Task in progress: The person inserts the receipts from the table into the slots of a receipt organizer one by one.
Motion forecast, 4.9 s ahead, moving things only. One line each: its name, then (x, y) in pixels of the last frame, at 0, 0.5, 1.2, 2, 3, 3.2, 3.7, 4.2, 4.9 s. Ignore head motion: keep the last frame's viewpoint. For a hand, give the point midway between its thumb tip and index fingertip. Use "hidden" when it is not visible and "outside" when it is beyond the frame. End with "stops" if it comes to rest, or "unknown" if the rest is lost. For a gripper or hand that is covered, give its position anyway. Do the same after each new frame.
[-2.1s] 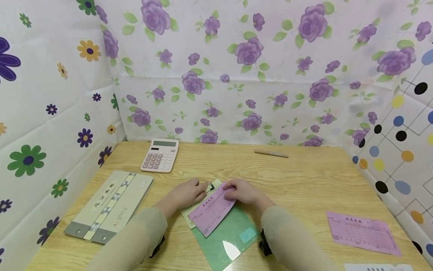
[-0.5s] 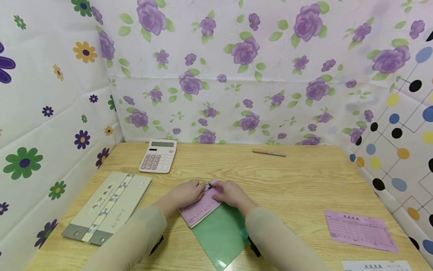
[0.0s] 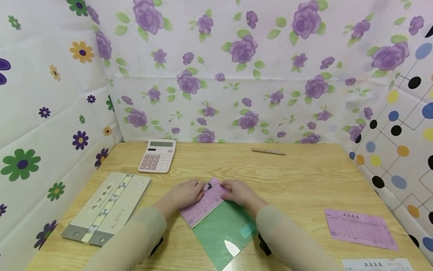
pink receipt: (360, 229) (360, 229) (360, 229) (356, 230) (340, 214) (339, 214) (340, 213) (341, 211) (337, 209)
right hand: (218, 189) (240, 188) (281, 187) (326, 200) (327, 200) (328, 199) (349, 209) stops

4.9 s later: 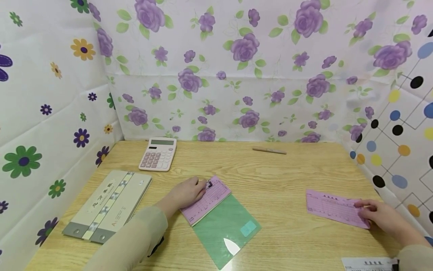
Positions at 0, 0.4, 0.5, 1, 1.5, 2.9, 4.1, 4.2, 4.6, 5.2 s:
pink receipt: (338, 209) (336, 206) (334, 205) (325, 201) (300, 188) (222, 204) (206, 205) (206, 205) (203, 203) (204, 201)
right hand: (349, 206) (348, 200) (347, 200) (336, 193) (312, 179) (232, 186) (214, 189) (214, 189) (212, 186) (215, 184)

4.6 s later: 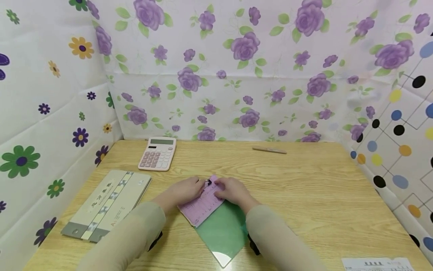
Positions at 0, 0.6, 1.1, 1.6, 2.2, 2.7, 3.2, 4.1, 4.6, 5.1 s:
white receipt: (378, 264) (378, 264) (378, 264) (378, 264) (378, 264) (378, 264) (378, 264) (366, 248) (362, 242) (365, 244)
right hand: (212, 186) (214, 183) (236, 184) (261, 189) (286, 195) (321, 209) (342, 222) (340, 216) (351, 216) (364, 231)

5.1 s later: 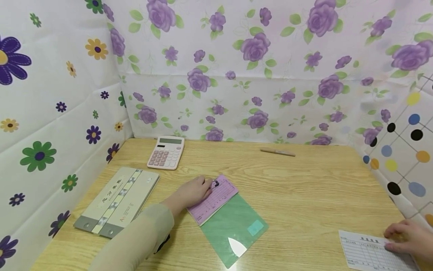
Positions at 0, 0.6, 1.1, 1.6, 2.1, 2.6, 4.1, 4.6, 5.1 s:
white receipt: (377, 252) (366, 243) (362, 239) (362, 237) (357, 231) (355, 230) (348, 222) (330, 212) (311, 202)
right hand: (376, 239) (359, 223) (368, 230) (372, 234) (369, 230) (369, 227) (364, 214) (345, 205) (327, 191)

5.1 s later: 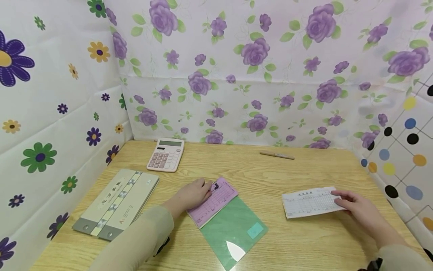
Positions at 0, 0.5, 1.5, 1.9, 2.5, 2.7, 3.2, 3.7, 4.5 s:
white receipt: (312, 202) (284, 190) (229, 210) (219, 212) (212, 210) (210, 210) (208, 206) (208, 203) hidden
right hand: (326, 193) (299, 181) (241, 191) (230, 192) (222, 193) (219, 194) (217, 190) (215, 188) unknown

